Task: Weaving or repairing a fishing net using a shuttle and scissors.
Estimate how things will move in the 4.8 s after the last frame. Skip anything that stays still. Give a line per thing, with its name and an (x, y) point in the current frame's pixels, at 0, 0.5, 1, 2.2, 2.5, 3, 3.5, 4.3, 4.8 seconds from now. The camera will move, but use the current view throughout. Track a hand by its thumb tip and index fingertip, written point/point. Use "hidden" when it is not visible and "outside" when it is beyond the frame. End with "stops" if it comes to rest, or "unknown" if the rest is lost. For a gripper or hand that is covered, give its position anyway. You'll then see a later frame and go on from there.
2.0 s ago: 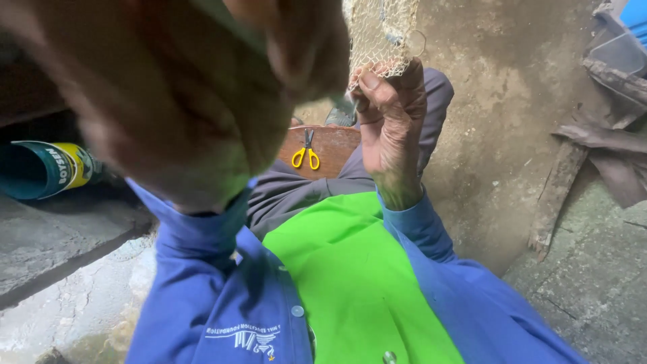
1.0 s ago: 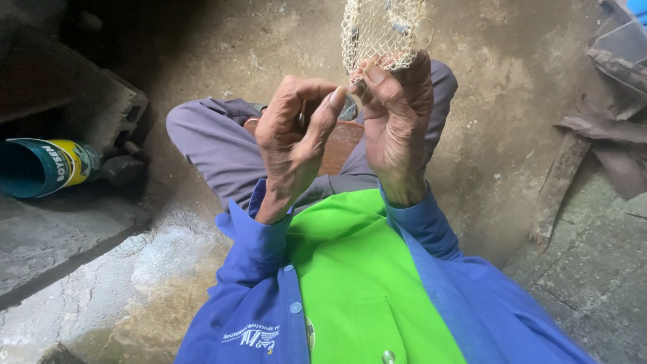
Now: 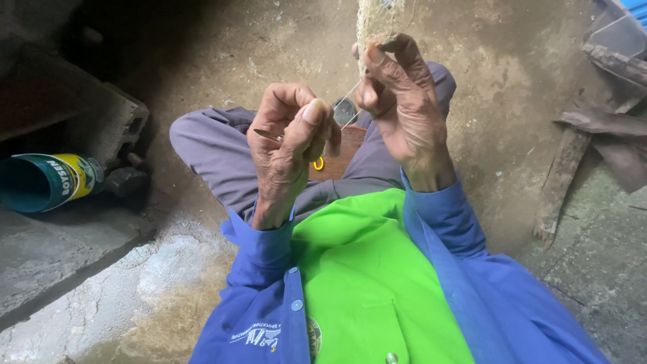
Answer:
cream mesh fishing net: (379, 24) (347, 17) (381, 26) (399, 35) (401, 41) (386, 40) (375, 41) (356, 36) (354, 35)
orange netting shuttle with white twine: (271, 135) (282, 135) (304, 124) (361, 129) (367, 144) (362, 130) (356, 130) (345, 112) (347, 112)
left hand: (317, 112)/(310, 111) (335, 113)/(334, 105) (355, 112)/(348, 88) (381, 102)/(402, 84) (376, 108)/(396, 100) (373, 109)/(391, 101) (357, 113)/(379, 97) (340, 116)/(374, 96) (346, 112)/(371, 94)
right hand: (379, 61)/(386, 46) (359, 83)/(342, 74) (372, 106)/(376, 92) (389, 111)/(399, 102) (389, 118)/(400, 107) (385, 116)/(392, 105) (387, 114)/(393, 109) (381, 118)/(384, 99) (373, 118)/(392, 107)

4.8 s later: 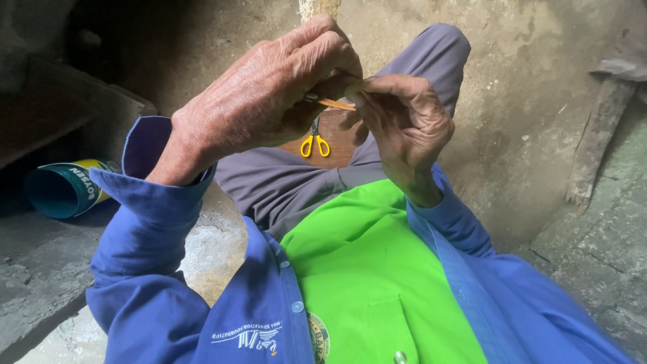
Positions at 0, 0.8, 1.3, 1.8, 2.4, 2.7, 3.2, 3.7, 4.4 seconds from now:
orange netting shuttle with white twine: (321, 101) (321, 95) (322, 96) (324, 99) (324, 101) (323, 102) (317, 98) (306, 88) (300, 84)
left hand: (323, 100)/(344, 78) (320, 84)/(330, 72) (319, 91)/(333, 72) (316, 92)/(330, 76) (330, 85)/(326, 72) (319, 87)/(327, 73) (315, 95)/(332, 74) (318, 80)/(335, 68) (306, 87)/(336, 59)
right hand: (357, 102)/(375, 88) (355, 98)/(362, 82) (348, 106)/(360, 77) (358, 101)/(366, 82) (357, 99)/(361, 84) (355, 113)/(371, 100) (352, 102)/(361, 85) (376, 107)/(395, 90) (364, 107)/(356, 84)

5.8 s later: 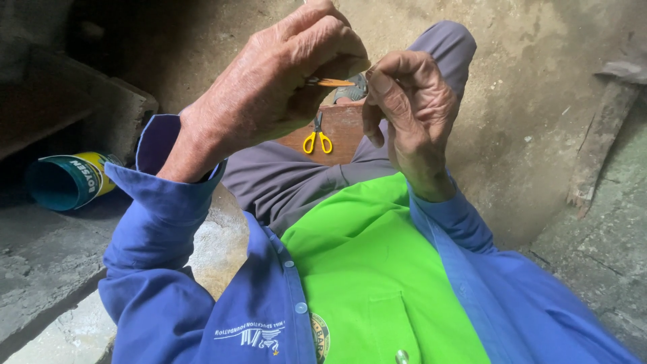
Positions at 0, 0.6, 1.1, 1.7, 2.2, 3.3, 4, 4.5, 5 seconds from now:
orange netting shuttle with white twine: (323, 82) (328, 84) (326, 78) (331, 100) (327, 86) (329, 85) (329, 89) stops
left hand: (306, 85)/(352, 59) (328, 85)/(358, 63) (333, 81)/(354, 62) (326, 96)/(341, 78) (336, 83)/(348, 66) (330, 84)/(347, 64) (330, 85)/(346, 68) (332, 90)/(344, 69) (323, 93)/(336, 68)
right hand: (377, 86)/(377, 73) (384, 83)/(385, 77) (378, 87)/(381, 83) (381, 84)/(382, 80) (373, 93)/(390, 73) (368, 91)/(390, 73) (368, 91)/(384, 80) (367, 102)/(381, 89) (366, 97)/(383, 89)

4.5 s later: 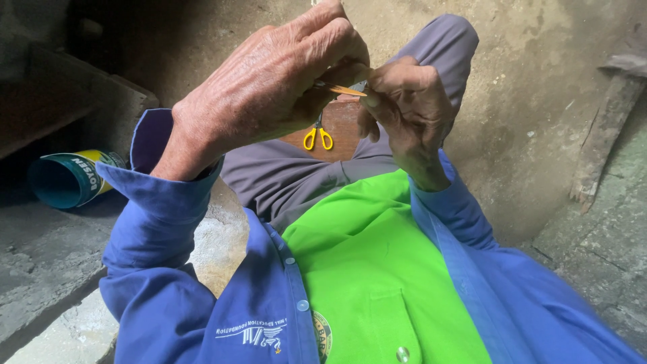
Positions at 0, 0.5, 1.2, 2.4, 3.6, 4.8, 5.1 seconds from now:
orange netting shuttle with white twine: (335, 89) (333, 87) (335, 85) (336, 91) (298, 43) (281, 28) (285, 36)
left hand: (335, 85)/(347, 64) (325, 88)/(339, 62) (323, 80)/(348, 55) (340, 88)/(351, 67) (354, 56)/(355, 54) (346, 40)/(346, 40) (347, 40)/(343, 49)
right hand: (371, 97)/(385, 84) (370, 92)/(387, 84) (359, 95)/(381, 77) (371, 94)/(385, 80) (355, 105)/(376, 97) (354, 91)/(347, 85) (348, 82)/(340, 90)

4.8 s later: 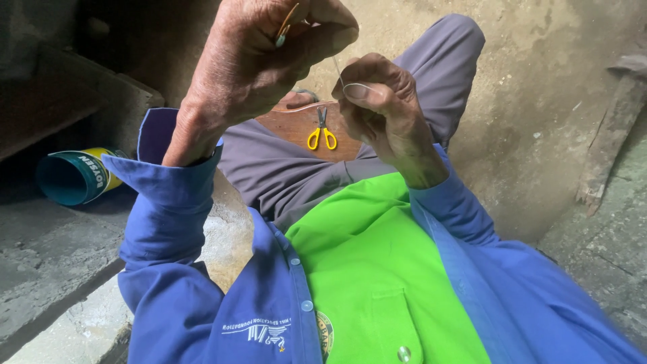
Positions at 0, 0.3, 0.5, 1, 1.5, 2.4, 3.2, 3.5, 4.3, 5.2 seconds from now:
orange netting shuttle with white twine: (285, 28) (289, 36) (286, 36) (287, 43) (317, 137) (311, 114) (316, 109) (321, 117) hidden (397, 151)
left hand: (349, 41)/(349, 40) (350, 40)/(346, 49) (348, 44)/(347, 52) (348, 52)/(348, 52) (273, 90)/(306, 87) (343, 92)/(347, 88) (354, 103)/(357, 95) (359, 100)/(363, 97) (318, 114)/(367, 116) (331, 149)/(326, 144)
right hand: (356, 91)/(349, 85) (351, 82)/(343, 90) (356, 79)/(342, 93) (349, 108)/(342, 89) (369, 88)/(364, 86) (359, 98)/(354, 95) (364, 78)/(361, 80) (375, 70)/(368, 69) (398, 62)/(390, 52) (396, 77)/(402, 61)

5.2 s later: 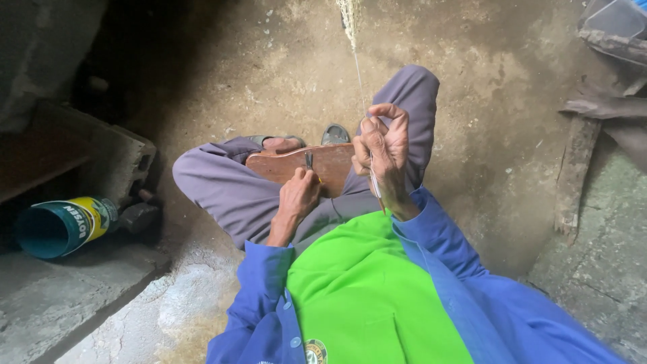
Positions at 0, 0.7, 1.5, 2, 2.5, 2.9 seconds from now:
orange netting shuttle with white twine: (375, 184) (391, 179) (397, 180) (399, 180) (400, 174) (401, 172)
yellow-handled scissors: (308, 166) (291, 167) (307, 176) (309, 176) (304, 156) (303, 156)
left hand: (319, 186)/(314, 182) (303, 182)/(301, 180) (300, 188)/(299, 178) (296, 191)/(296, 178) (300, 164)/(297, 150) (300, 166)/(301, 152)

